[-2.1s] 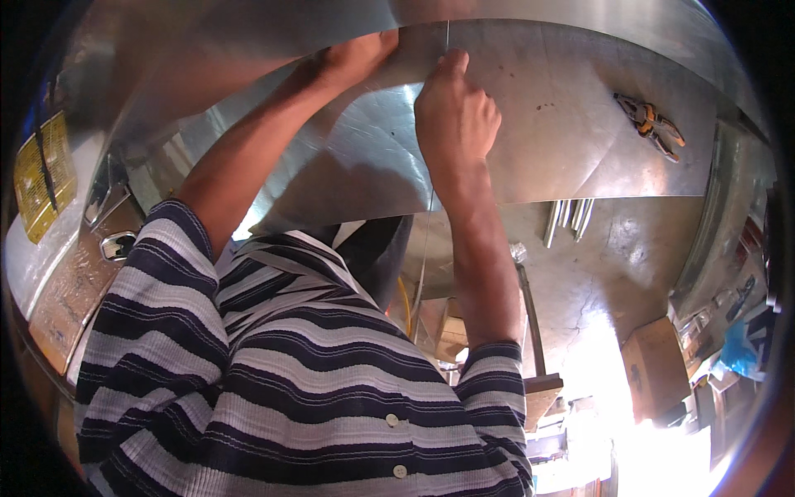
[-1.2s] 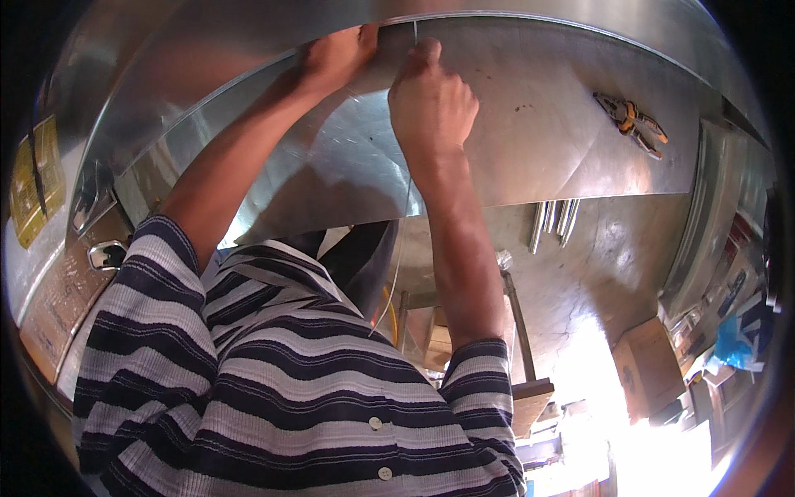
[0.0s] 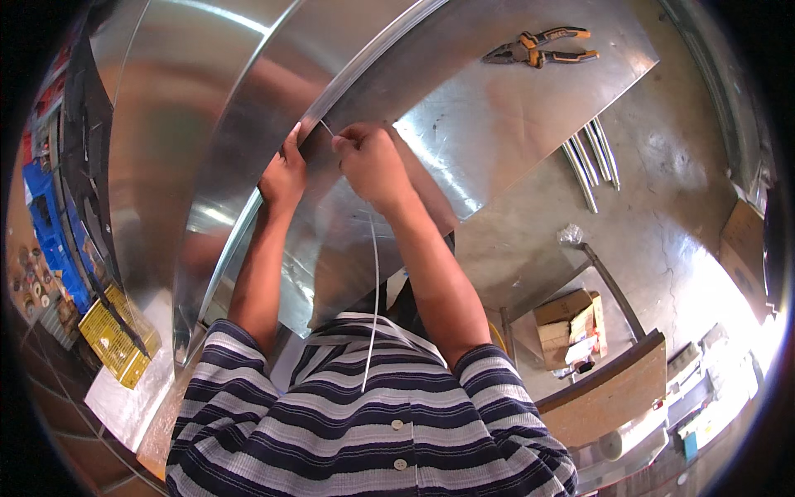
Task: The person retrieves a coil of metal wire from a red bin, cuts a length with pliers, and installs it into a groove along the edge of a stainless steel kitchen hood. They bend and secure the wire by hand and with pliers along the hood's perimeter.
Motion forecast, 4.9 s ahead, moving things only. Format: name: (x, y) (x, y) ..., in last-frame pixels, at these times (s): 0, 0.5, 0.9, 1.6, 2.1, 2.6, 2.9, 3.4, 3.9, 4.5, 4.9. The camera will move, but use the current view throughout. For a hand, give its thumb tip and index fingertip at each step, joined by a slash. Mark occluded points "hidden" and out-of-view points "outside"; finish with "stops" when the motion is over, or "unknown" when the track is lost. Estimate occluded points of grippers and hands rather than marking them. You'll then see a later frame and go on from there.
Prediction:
thin metal wire: (371, 219) (349, 235) (366, 237) (410, 206) (350, 122) (413, 219) (415, 222) (399, 191) (394, 198) (418, 163) (379, 146)
left hand: (296, 126)/(294, 124) (298, 129)/(294, 124) (310, 124)/(306, 114) (302, 118)/(296, 110) (304, 111)/(301, 103) (301, 105)/(299, 99) (297, 103)/(298, 98) (291, 102)/(293, 96) (283, 101)/(286, 96) (282, 101)/(287, 96) (286, 96)/(292, 93)
right hand: (338, 138)/(337, 143) (338, 151)/(344, 147) (346, 143)/(349, 144) (342, 140)/(347, 135) (352, 135)/(362, 126) (350, 138)/(353, 133) (349, 138)/(352, 132) (350, 133)/(354, 128) (350, 131)/(354, 126) (350, 136)/(349, 144) (364, 127)/(346, 130)

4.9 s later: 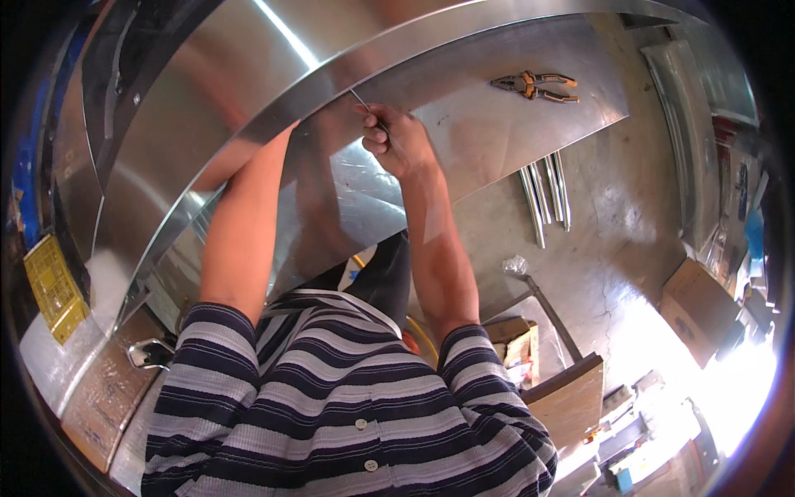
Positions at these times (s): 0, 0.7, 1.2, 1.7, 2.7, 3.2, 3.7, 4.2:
thin metal wire: (385, 132) (357, 115) (352, 119) (337, 110) (349, 103) (342, 94) (346, 99) (350, 104)
right hand: (377, 112)/(361, 110) (372, 132)/(371, 126) (360, 129)/(356, 131) (342, 144)/(342, 133) (360, 120)/(361, 113) (335, 116)/(344, 102) (341, 111)/(348, 103) (338, 131)/(358, 119)

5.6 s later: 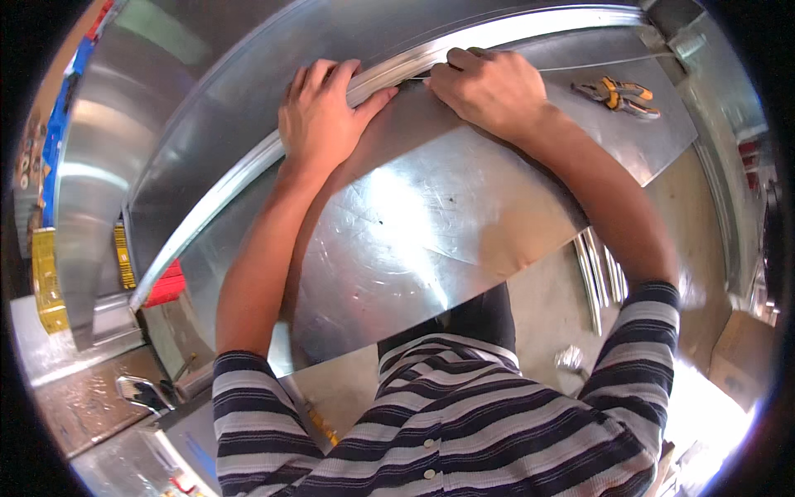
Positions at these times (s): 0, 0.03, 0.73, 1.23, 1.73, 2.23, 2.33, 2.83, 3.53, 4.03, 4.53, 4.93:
thin metal wire: (553, 70) (552, 69) (570, 166) (587, 202) (565, 195) (453, 86) (441, 82) hidden hidden hidden hidden (403, 75)
left hand: (388, 93)/(352, 64) (390, 91)/(354, 61) (424, 128)/(423, 76) (468, 167)/(477, 165) (463, 149)/(461, 151) (345, 71)/(335, 42) (355, 61)/(341, 36) (341, 37)/(322, 26) (330, 22)/(317, 11) (329, 42)/(332, 35) (343, 46)/(360, 35) (372, 41)/(369, 43)
right hand: (451, 87)/(444, 77) (453, 85)/(446, 75) (546, 165)/(563, 158) (543, 200)/(575, 186) (524, 188)/(548, 189) (481, 102)/(494, 103) (471, 103)/(486, 100) (445, 80)/(463, 68) (407, 86)/(422, 69) (390, 102)/(382, 77) (404, 96)/(407, 89) (405, 92)/(427, 87)

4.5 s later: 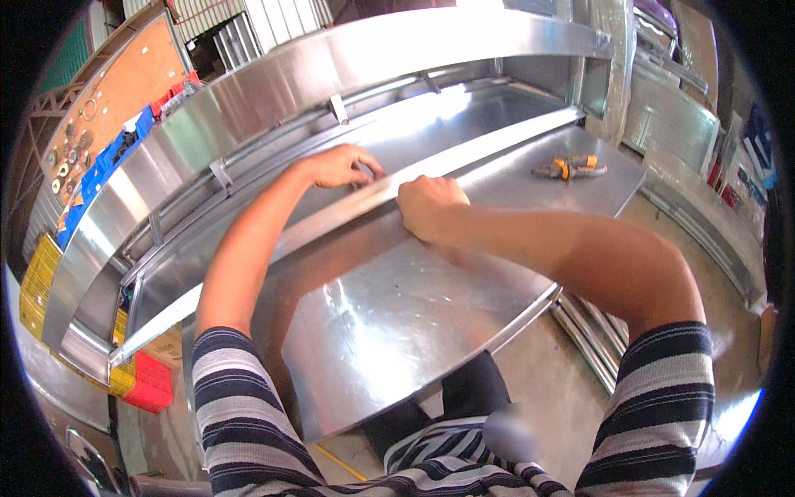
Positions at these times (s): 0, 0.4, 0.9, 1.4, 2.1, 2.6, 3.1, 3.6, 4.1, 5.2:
thin metal wire: hidden (414, 198) (462, 227) (444, 223) (472, 263) (463, 274) (457, 253) (441, 226) (438, 195) (414, 193)
left hand: (368, 181)/(381, 175) (390, 178)/(387, 182) (388, 173)/(388, 181) (395, 174)/(385, 183) (386, 169)/(388, 171) (399, 166)/(396, 167) (399, 171)/(391, 171) (396, 165)/(387, 168) (384, 159)/(386, 166) (372, 143)/(372, 143)
right hand: (415, 214)/(417, 211) (416, 210)/(432, 210) (472, 234)/(484, 227) (465, 243)/(461, 220) (437, 235)/(440, 223) (473, 301)/(456, 279) (470, 291)/(463, 277) (445, 240)/(460, 234) (442, 208)/(460, 207) (421, 218)/(424, 203)

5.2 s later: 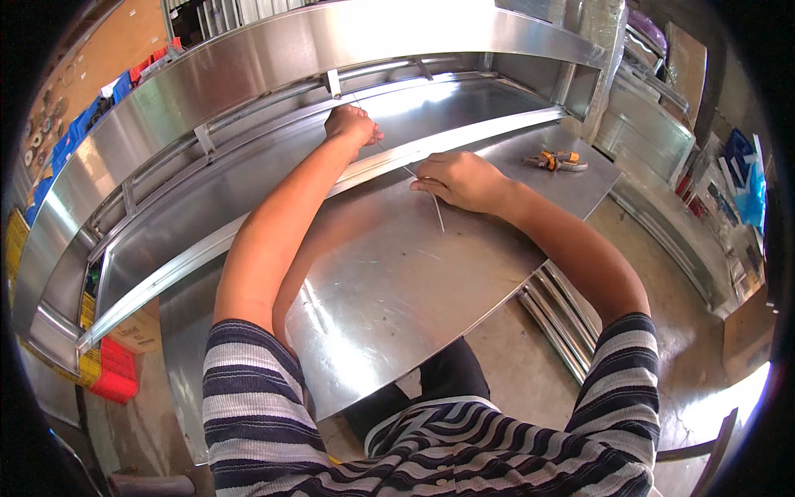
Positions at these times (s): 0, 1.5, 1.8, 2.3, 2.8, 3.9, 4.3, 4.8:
left hand: (366, 119)/(366, 119) (382, 120)/(381, 114) (383, 121)/(380, 120) (370, 139)/(373, 131) (378, 139)/(371, 143) (371, 140)/(366, 145) (389, 139)/(379, 143) (380, 147)/(364, 151)
right hand: (418, 193)/(421, 179) (377, 136)/(383, 144) (394, 143)/(403, 146) (359, 150)/(346, 112) (381, 130)/(373, 117) (396, 136)/(387, 126) (398, 136)/(395, 124) (394, 136)/(387, 134)

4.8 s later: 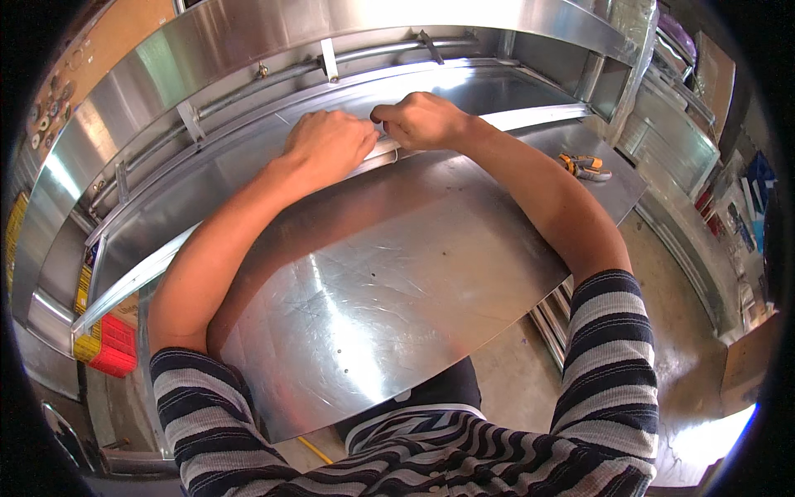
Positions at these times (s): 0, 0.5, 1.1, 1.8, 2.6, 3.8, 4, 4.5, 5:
thin metal wire: (396, 153) (392, 154) (388, 147) (391, 121) (381, 138) (380, 139) (388, 147) (387, 145) (376, 145)
left hand: (370, 138)/(353, 142) (359, 150)/(351, 149) (348, 162)/(349, 158) (373, 166)/(384, 149) (454, 303)/(478, 301) (366, 134)/(369, 127) (364, 136)/(364, 132) (361, 143)/(359, 143) (349, 145)/(349, 147)
right hand: (389, 125)/(381, 123) (370, 132)/(369, 135) (381, 115)/(366, 104) (384, 164)/(385, 137) (380, 154)/(384, 140) (380, 146)/(385, 146) (388, 141)/(389, 138) (384, 141)/(411, 142) (383, 151)/(396, 135)

